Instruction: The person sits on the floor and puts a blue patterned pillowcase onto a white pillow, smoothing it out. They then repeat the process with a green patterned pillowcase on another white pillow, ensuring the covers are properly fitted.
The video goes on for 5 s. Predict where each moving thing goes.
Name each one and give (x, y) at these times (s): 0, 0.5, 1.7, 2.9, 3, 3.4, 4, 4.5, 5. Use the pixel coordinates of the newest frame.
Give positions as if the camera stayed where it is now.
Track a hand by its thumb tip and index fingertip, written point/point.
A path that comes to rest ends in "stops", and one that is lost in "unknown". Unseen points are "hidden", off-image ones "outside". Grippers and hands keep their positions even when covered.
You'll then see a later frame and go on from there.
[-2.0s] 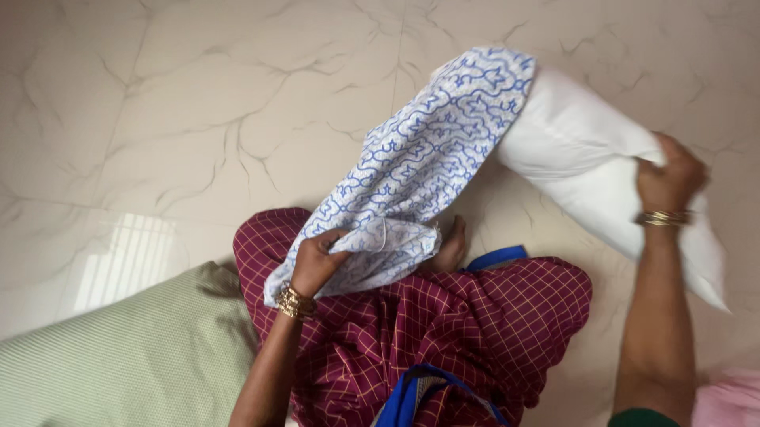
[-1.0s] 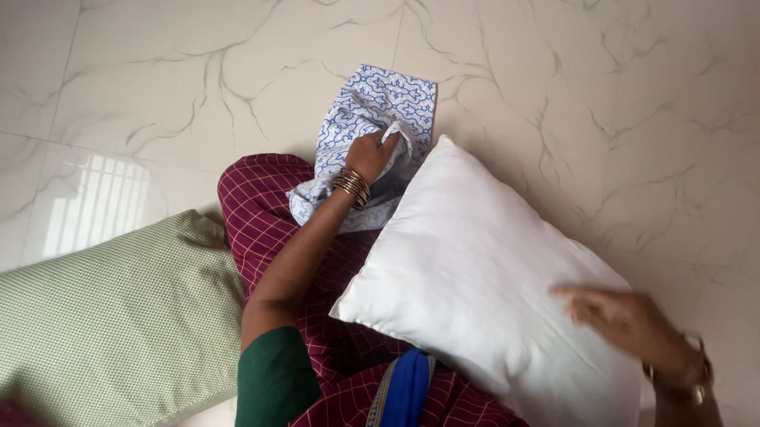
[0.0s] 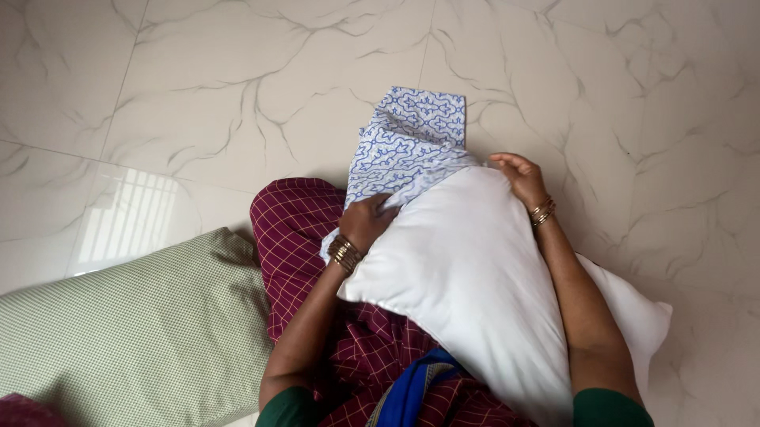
blue patterned pillowcase: (406, 148) (403, 132) (400, 142) (410, 148) (413, 148) (415, 165) (371, 150) (539, 21) (442, 81)
white pillow: (487, 291) (484, 286) (493, 278) (495, 304) (490, 306) (486, 314) (447, 298) (494, 250) (409, 259)
left hand: (395, 211)/(391, 200) (387, 220)/(387, 208) (408, 224)/(403, 208) (513, 170)/(511, 166) (518, 173)/(516, 166) (418, 225)/(414, 219) (323, 236)/(311, 216) (580, 140)/(585, 107) (434, 186)/(425, 154)
right hand: (501, 164)/(494, 158) (462, 231)/(469, 188) (486, 176)/(496, 167) (451, 189)/(449, 179) (451, 188)/(452, 178) (482, 185)/(480, 189) (517, 275)/(517, 252) (463, 267)/(464, 243) (454, 322)/(451, 299)

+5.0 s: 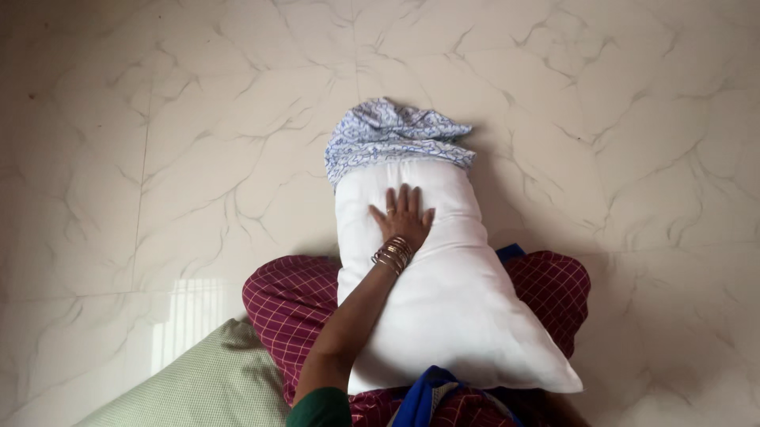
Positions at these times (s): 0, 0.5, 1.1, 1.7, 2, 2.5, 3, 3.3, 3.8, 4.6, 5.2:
blue patterned pillowcase: (392, 134) (392, 134) (403, 89) (408, 99) (406, 106) (398, 116) (392, 119) (386, 131) (417, 161) (414, 121) (442, 107)
white pillow: (433, 279) (432, 269) (415, 254) (423, 256) (426, 259) (431, 265) (424, 256) (424, 256) (422, 277) (399, 258) (384, 251)
left hand: (432, 208)/(417, 184) (402, 182)/(402, 174) (368, 134)/(369, 134) (366, 159)/(368, 151) (384, 191)/(370, 171) (393, 202)/(393, 192) (373, 205)/(371, 196) (343, 213)/(340, 208) (340, 262)/(337, 253) (417, 167)/(414, 159) (405, 176)/(409, 170)
right hand: (492, 325)/(484, 305) (403, 211)/(409, 181) (392, 224)/(398, 193) (394, 224)/(399, 194) (395, 222)/(400, 192) (429, 176)/(418, 162) (453, 163)/(450, 153) (462, 183)/(459, 183) (482, 254)/(474, 238) (425, 234)/(434, 215) (390, 220)/(389, 197)

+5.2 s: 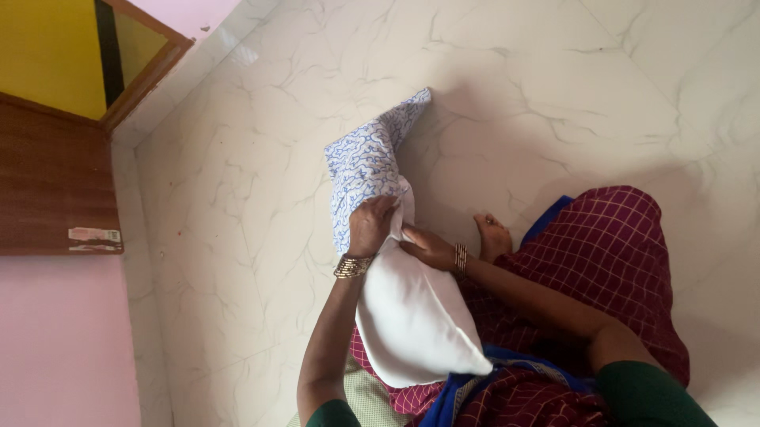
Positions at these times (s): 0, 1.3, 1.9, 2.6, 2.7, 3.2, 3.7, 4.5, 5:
blue patterned pillowcase: (366, 164) (351, 191) (304, 248) (283, 215) (272, 204) (305, 230) (322, 244) (328, 211) (350, 220)
white pillow: (404, 279) (378, 271) (389, 277) (374, 263) (370, 266) (378, 268) (416, 280) (401, 287) (418, 276)
left hand: (393, 208)/(394, 201) (342, 247)/(339, 238) (353, 315)/(353, 307) (362, 309)/(356, 273) (381, 322)/(365, 272) (435, 285)/(427, 268) (398, 274)/(396, 264) (366, 214)/(362, 217) (436, 262)/(432, 263)
right hand: (401, 247)/(395, 226) (391, 346)/(364, 299) (368, 280)/(367, 264) (411, 247)/(415, 238) (429, 248)/(426, 252) (485, 207)/(487, 201) (411, 232)/(424, 232) (394, 255)/(395, 245) (421, 262)/(421, 253)

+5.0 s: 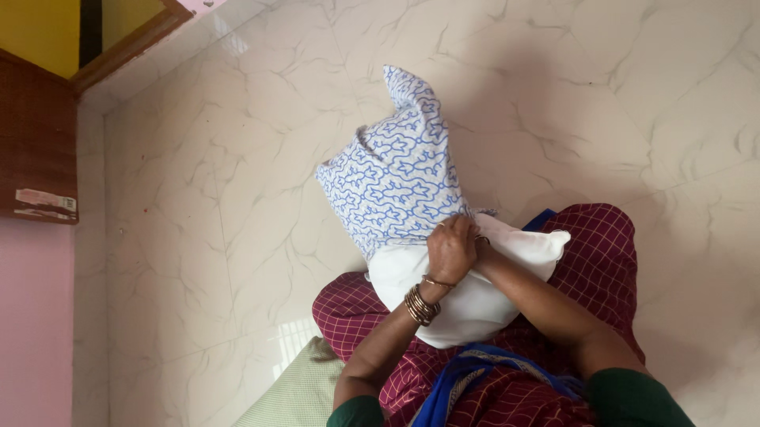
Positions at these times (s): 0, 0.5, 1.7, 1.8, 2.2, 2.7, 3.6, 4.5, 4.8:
blue patterned pillowcase: (394, 176) (424, 192) (380, 179) (380, 182) (390, 180) (401, 172) (394, 180) (417, 158) (409, 155)
white pillow: (433, 249) (458, 262) (429, 235) (438, 229) (444, 215) (453, 220) (412, 249) (433, 206) (421, 200)
left hand: (473, 226)/(469, 226) (492, 264)/(487, 258) (395, 251)/(393, 248) (406, 259)/(404, 260) (410, 267)/(407, 267) (415, 263)/(412, 267) (421, 234)/(424, 231) (392, 253)/(395, 245) (403, 253)/(405, 246)
right hand: (438, 236)/(437, 228) (463, 213)/(464, 200) (410, 261)/(408, 233) (412, 250)/(411, 226) (404, 243)/(403, 225) (492, 193)/(512, 163) (418, 248)/(420, 246) (491, 205)/(499, 187) (428, 293)/(423, 248)

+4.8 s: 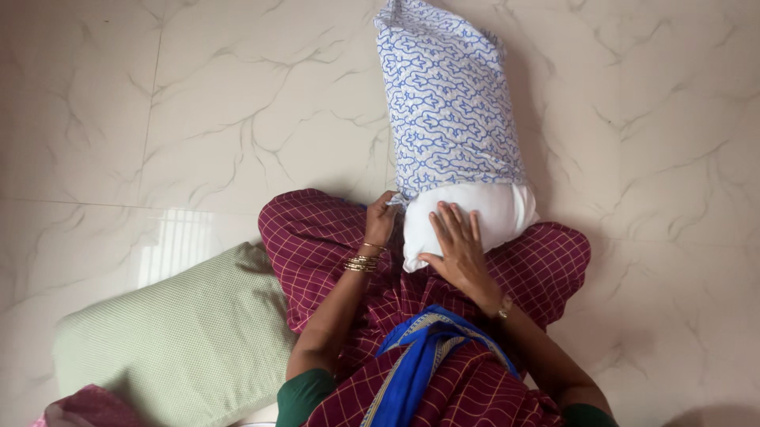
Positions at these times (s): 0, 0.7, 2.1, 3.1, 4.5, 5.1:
blue patterned pillowcase: (451, 104) (418, 115) (403, 132) (493, 122) (486, 135) (474, 132)
white pillow: (457, 160) (433, 133) (418, 162) (491, 113) (488, 128) (477, 124)
left hand: (398, 205)/(402, 199) (418, 244)/(429, 244) (461, 170)/(453, 133) (477, 234)/(478, 228) (427, 232)/(431, 223) (441, 230)/(441, 225)
right hand: (421, 258)/(438, 212) (424, 196)/(423, 192) (440, 219)/(442, 213) (550, 154)/(540, 141) (550, 170)/(541, 162) (518, 195)/(520, 194)

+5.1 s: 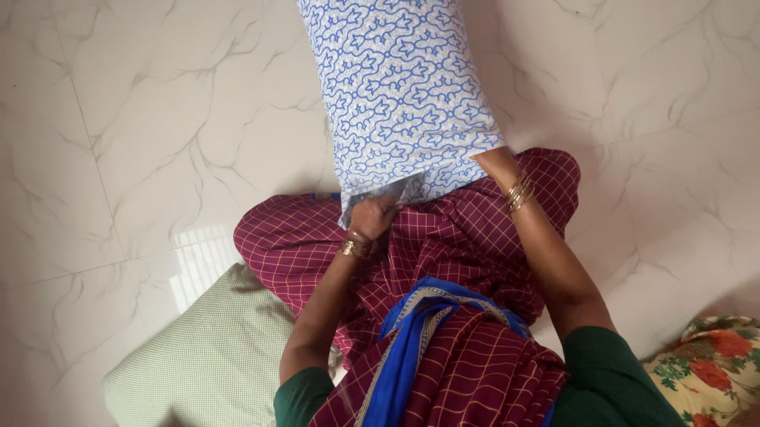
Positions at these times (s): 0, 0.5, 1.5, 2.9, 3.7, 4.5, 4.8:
blue patterned pillowcase: (401, 95) (389, 107) (406, 125) (407, 114) (344, 127) (343, 106) (343, 106)
white pillow: (401, 85) (390, 103) (406, 125) (407, 114) (344, 127) (343, 106) (343, 106)
left hand: (399, 205)/(398, 199) (373, 238)/(369, 235) (474, 236)/(452, 218) (410, 185)/(403, 188) (359, 170)/(358, 162) (325, 114)/(298, 91) (319, 101)/(295, 79)
right hand: (465, 146)/(468, 143) (466, 210)/(465, 201) (490, 233)/(486, 227) (465, 162)/(459, 146) (441, 153)/(424, 162) (348, 110)/(353, 81) (347, 41)/(355, 9)

